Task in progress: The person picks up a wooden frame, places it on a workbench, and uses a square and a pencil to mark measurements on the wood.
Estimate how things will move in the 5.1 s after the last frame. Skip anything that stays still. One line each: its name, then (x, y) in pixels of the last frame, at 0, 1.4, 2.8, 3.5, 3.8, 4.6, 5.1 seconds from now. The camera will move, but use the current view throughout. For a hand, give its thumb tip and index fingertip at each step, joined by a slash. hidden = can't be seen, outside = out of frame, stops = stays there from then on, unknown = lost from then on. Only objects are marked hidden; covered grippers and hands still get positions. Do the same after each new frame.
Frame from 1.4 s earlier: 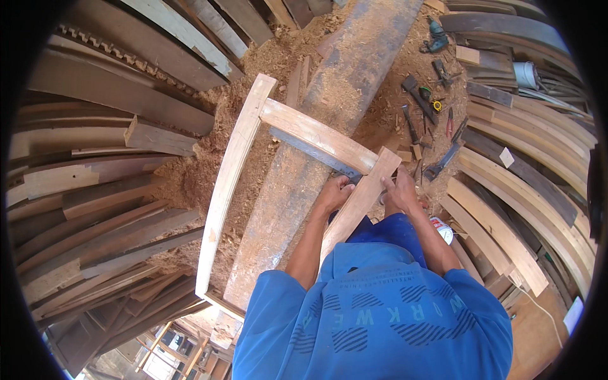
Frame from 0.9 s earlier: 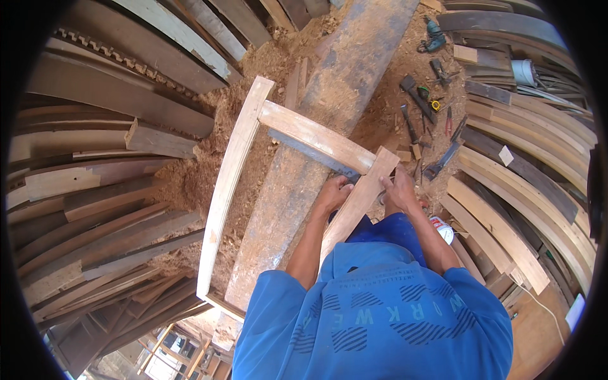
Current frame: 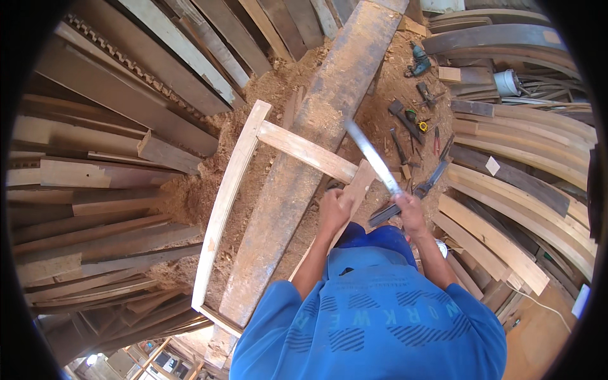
rectangular wooden frame: (226, 195) (224, 198) (218, 225) (209, 247) (142, 292) (88, 271) (101, 299)
metal try square: (382, 171) hidden (289, 115) stops
left hand: (354, 198)/(345, 195) (351, 178)/(344, 176) (304, 279)/(315, 268) (306, 284)/(309, 265) (263, 327)/(259, 313) (229, 377)/(219, 362) (240, 373)/(228, 358)
right hand: (394, 198)/(388, 202) (382, 127)/(388, 131) (272, 128)/(264, 114) (213, 216)/(213, 195) (147, 257)/(142, 224) (114, 257)/(108, 219) (114, 292)/(114, 247)

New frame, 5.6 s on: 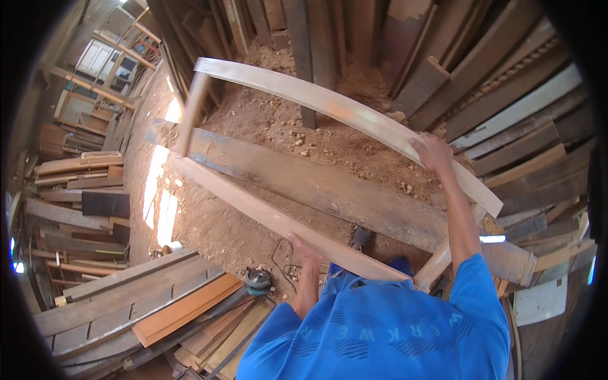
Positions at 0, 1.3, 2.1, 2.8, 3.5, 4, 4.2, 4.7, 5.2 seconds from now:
rectangular wooden frame: (340, 108) (358, 140) (364, 142) (392, 150) (365, 142) (367, 142) stops
metal try square: (489, 239) (476, 241) (470, 247) (438, 217) (389, 225) (397, 229) (397, 224) (411, 228) (414, 234)
left hand: (287, 236)/(297, 228) (362, 260)/(352, 265) (408, 275)/(407, 256) (428, 236)/(427, 229) (406, 245)/(396, 245) (409, 248)/(404, 245) (409, 252)/(404, 249) (392, 260)/(390, 254) (396, 262)/(393, 257)
right hand: (410, 140)/(422, 139) (455, 258)/(463, 255) (447, 258)/(455, 254) (428, 248)/(430, 241) (417, 267)/(424, 265) (417, 265)/(424, 263) (420, 266)/(429, 262) (421, 271)/(425, 268) (415, 280)/(420, 274)

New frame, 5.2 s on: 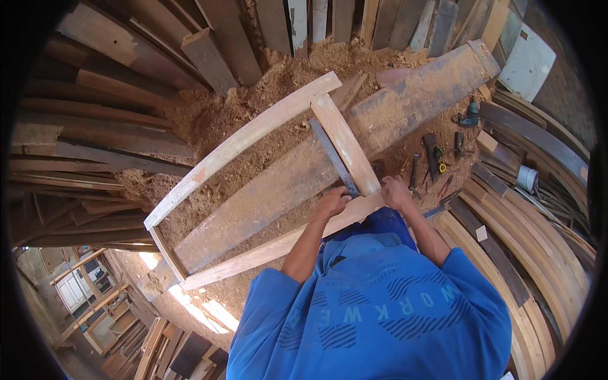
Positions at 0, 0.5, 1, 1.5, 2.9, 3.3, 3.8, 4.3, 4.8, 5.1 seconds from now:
rectangular wooden frame: (223, 153) (223, 154) (222, 155) (221, 157) (225, 154) (231, 146) (240, 143) (247, 141) (255, 143) (245, 140)
metal try square: (337, 161) (339, 162) (338, 161) (337, 161) (419, 107) stops
left hand: (350, 198)/(345, 195) (352, 197)/(348, 194) (352, 198)/(348, 193) (351, 198)/(347, 193) (368, 190)/(354, 184) (363, 184)/(354, 183) (355, 181)/(350, 180) (355, 186)/(347, 174) (352, 182)/(343, 174) (359, 177)/(350, 171)
right hand: (384, 190)/(385, 180) (384, 190)/(384, 180) (384, 190)/(383, 181) (384, 190)/(384, 179) (410, 148)/(415, 142) (397, 232)/(396, 236) (390, 227)/(390, 228) (417, 227)/(415, 227) (401, 239)/(400, 240) (405, 223)/(402, 224)

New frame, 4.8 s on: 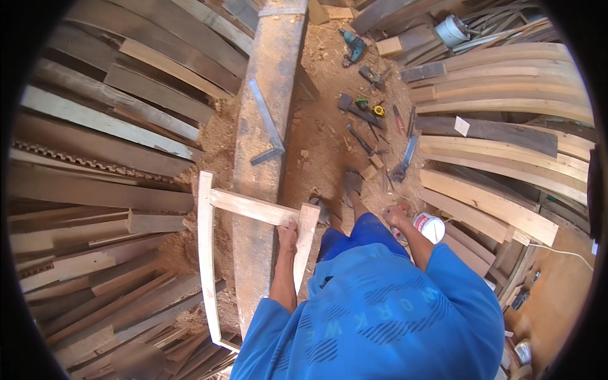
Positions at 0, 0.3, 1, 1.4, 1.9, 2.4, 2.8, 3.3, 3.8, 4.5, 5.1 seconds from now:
rectangular wooden frame: (206, 256) (204, 257) (202, 268) (202, 261) (201, 252) (206, 273) (206, 282) (206, 278) (209, 274) (208, 274) (192, 288)
left hand: (292, 218)/(286, 214) (295, 209)/(289, 207) (295, 210)/(291, 210) (297, 215)/(292, 213) (297, 208)/(290, 211) (306, 220)/(292, 224) (293, 274)/(280, 290) (289, 266)/(277, 276) (310, 227)/(299, 224) (288, 291)/(297, 304) (272, 306)/(282, 295)
right hand: (384, 213)/(385, 213) (369, 202)/(371, 203) (345, 182)/(349, 184) (337, 144)/(341, 144) (297, 132)/(303, 123) (315, 145)/(317, 137) (303, 159)/(308, 154) (306, 167)/(314, 165) (322, 159)/(331, 161) (284, 177)/(292, 174) (249, 206)/(251, 198)

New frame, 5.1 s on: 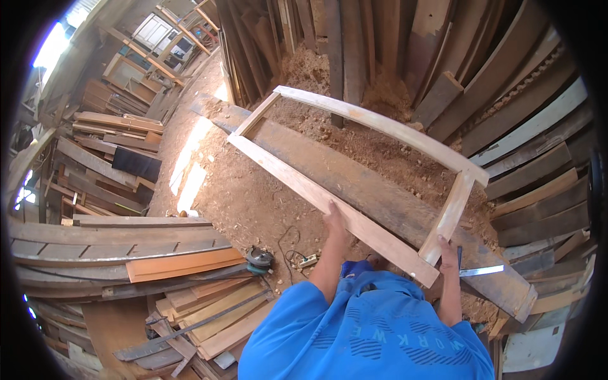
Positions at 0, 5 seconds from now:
rectangular wooden frame: (380, 123) (304, 45)
left hand: (329, 201)/(330, 208) (266, 158)/(279, 132)
right hand: (439, 237)/(437, 234) (536, 157)/(535, 139)

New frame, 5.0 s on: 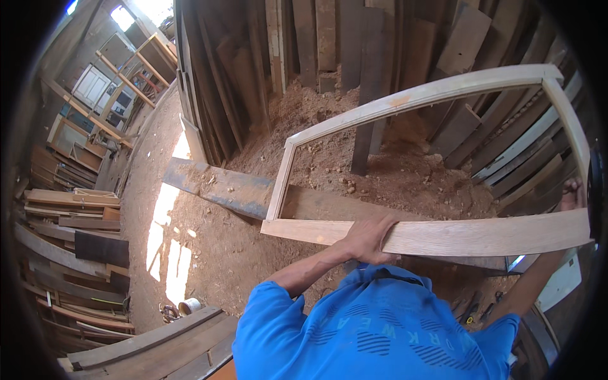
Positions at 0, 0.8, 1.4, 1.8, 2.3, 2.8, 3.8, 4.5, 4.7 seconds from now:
rectangular wooden frame: (404, 100) (419, 188) (418, 184) (424, 184) (457, 194) (461, 200) (453, 191) (468, 201) (470, 203)
metal try square: (516, 263) (516, 263) (516, 263) (516, 263) hidden hidden (513, 263) (464, 346) (468, 350)
left hand: (392, 256)/(397, 220) (379, 281)/(383, 259) (372, 281)/(374, 263) (419, 277)/(417, 264) (468, 280)/(462, 268) (468, 280)/(462, 269) (463, 285)/(456, 273) (460, 278)/(453, 264) (458, 274)/(453, 262)
right hand: (582, 207)/(580, 195) (462, 282)/(458, 282) (456, 299)/(453, 300) (449, 297)/(444, 298) (436, 339)/(434, 340) (431, 347)/(428, 346) (493, 268)/(490, 273) (443, 349)/(438, 351) (447, 355)/(441, 357)

